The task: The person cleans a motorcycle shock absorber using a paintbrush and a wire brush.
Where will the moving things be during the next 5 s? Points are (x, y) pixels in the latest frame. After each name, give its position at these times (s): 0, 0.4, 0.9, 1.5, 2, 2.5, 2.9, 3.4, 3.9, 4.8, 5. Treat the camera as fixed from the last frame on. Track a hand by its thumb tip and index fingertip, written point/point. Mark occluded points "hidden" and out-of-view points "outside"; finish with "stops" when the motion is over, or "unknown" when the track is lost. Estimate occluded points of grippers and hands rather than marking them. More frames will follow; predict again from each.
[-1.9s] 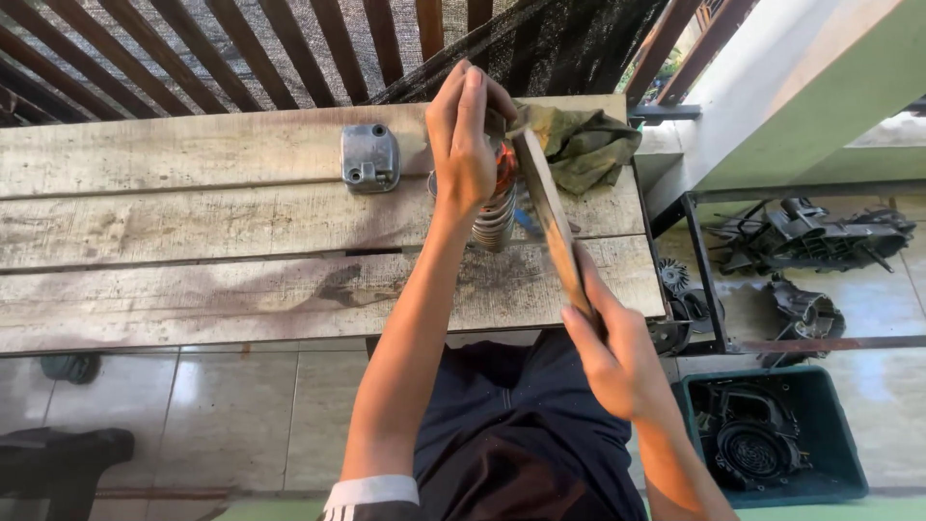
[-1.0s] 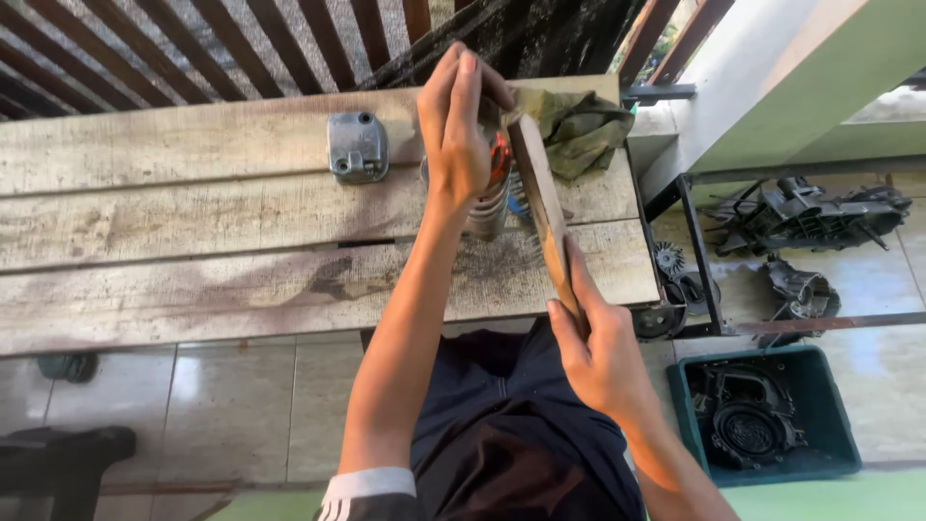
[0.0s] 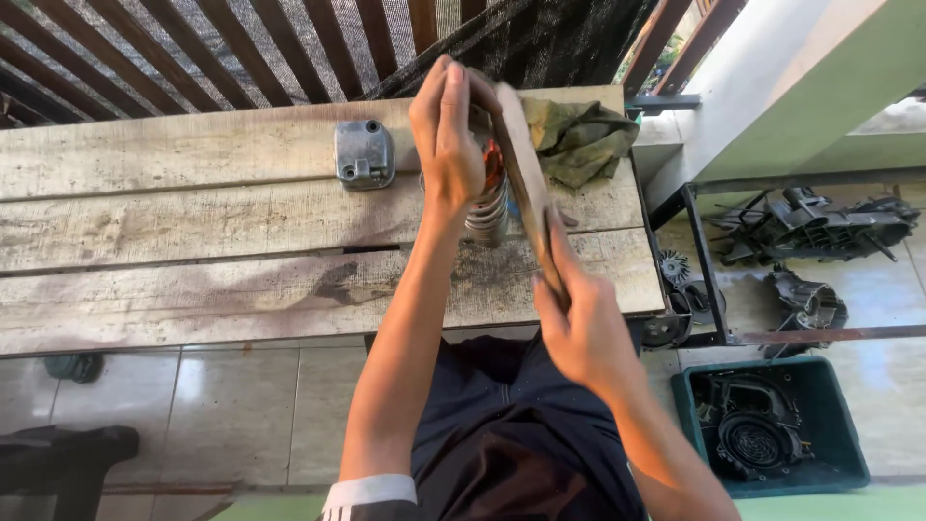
wooden-handled wire brush: (530, 188) (577, 242) (521, 150) (526, 155) (527, 134) (540, 134) (542, 191) (527, 202) (543, 191) (539, 152) (533, 229)
orange and silver coil shock absorber: (488, 171) (490, 170) (485, 175) (489, 173) (493, 175) (509, 179) (502, 172) (487, 167) (502, 167) stops
left hand: (449, 67)/(485, 105) (453, 67)/(487, 102) (444, 76)/(476, 107) (454, 70)/(485, 101) (460, 68)/(492, 104) (494, 79)/(524, 120) (472, 59)/(505, 97) (444, 64)/(478, 94) (482, 48)/(515, 86) (474, 60)/(507, 101) (462, 52)/(498, 91)
right hand: (540, 280)/(554, 208) (586, 335)/(599, 267) (528, 229)/(538, 162) (533, 248)/(549, 180) (532, 213)/(548, 144) (536, 222)/(558, 148) (537, 282)/(562, 207) (528, 298)/(549, 220) (534, 289)/(566, 211) (549, 251)/(564, 168) (529, 323)/(556, 246)

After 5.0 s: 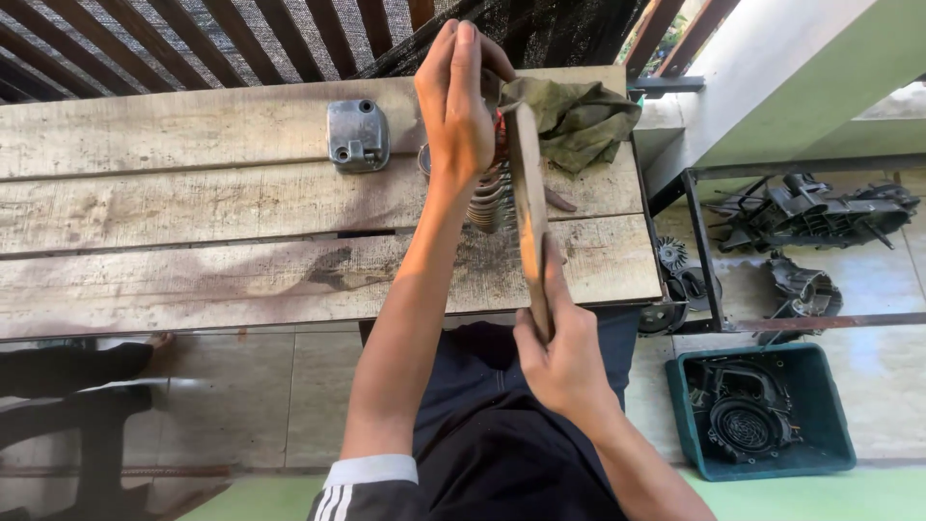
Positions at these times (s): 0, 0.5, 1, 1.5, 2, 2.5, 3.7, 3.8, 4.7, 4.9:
wooden-handled wire brush: (531, 217) (531, 178) (575, 118) (546, 113) (538, 132) (536, 153) (529, 198) (531, 162) (538, 187) (580, 257)
left hand: (459, 28)/(497, 72) (448, 27)/(484, 68) (468, 39)/(501, 79) (483, 43)/(517, 86) (462, 42)/(496, 81) (463, 39)/(497, 78) (457, 31)/(489, 68) (459, 39)/(491, 78) (469, 28)/(501, 74) (459, 37)/(493, 83)
right hand: (525, 313)/(554, 234) (532, 280)/(552, 195) (581, 204)/(602, 124) (543, 210)/(566, 129) (539, 239)/(563, 151) (530, 257)/(557, 171) (521, 277)/(546, 212) (528, 263)/(552, 190) (531, 283)/(562, 211) (587, 324)/(601, 268)

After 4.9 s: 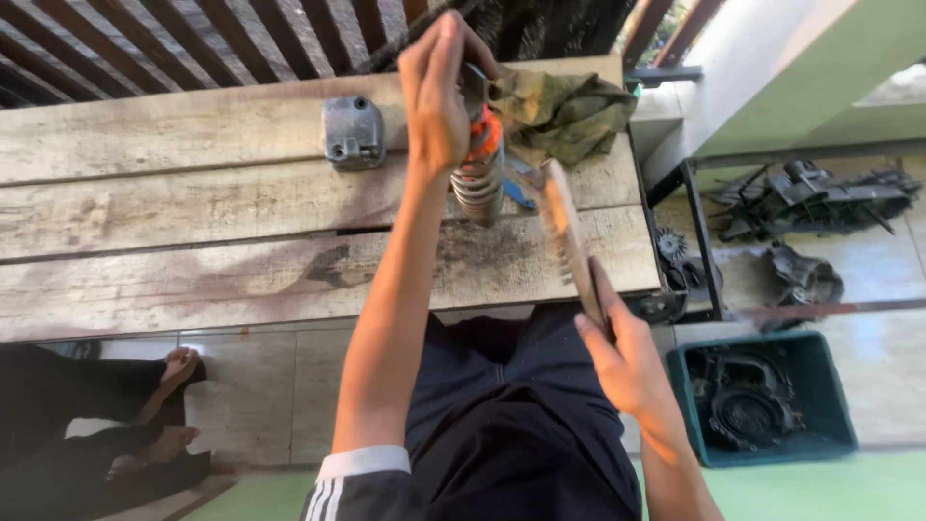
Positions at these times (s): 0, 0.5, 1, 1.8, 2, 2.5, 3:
wooden-handled wire brush: (573, 249) (529, 141) (510, 103) (517, 94) (563, 74) (508, 144) (549, 122)
orange and silver coil shock absorber: (480, 146) (487, 148) (476, 149) (481, 151) (512, 152) (471, 152) (468, 165)
left hand: (443, 27)/(480, 73) (454, 34)/(484, 78) (440, 29)/(477, 74) (440, 37)/(471, 83) (484, 44)/(502, 75) (420, 41)/(449, 82) (414, 66)/(445, 110)
right hand: (581, 317)/(594, 260) (526, 244)/(547, 175) (512, 203)/(536, 133) (533, 179)/(545, 110) (561, 158)/(581, 99) (517, 243)/(535, 170) (549, 190)/(565, 142)

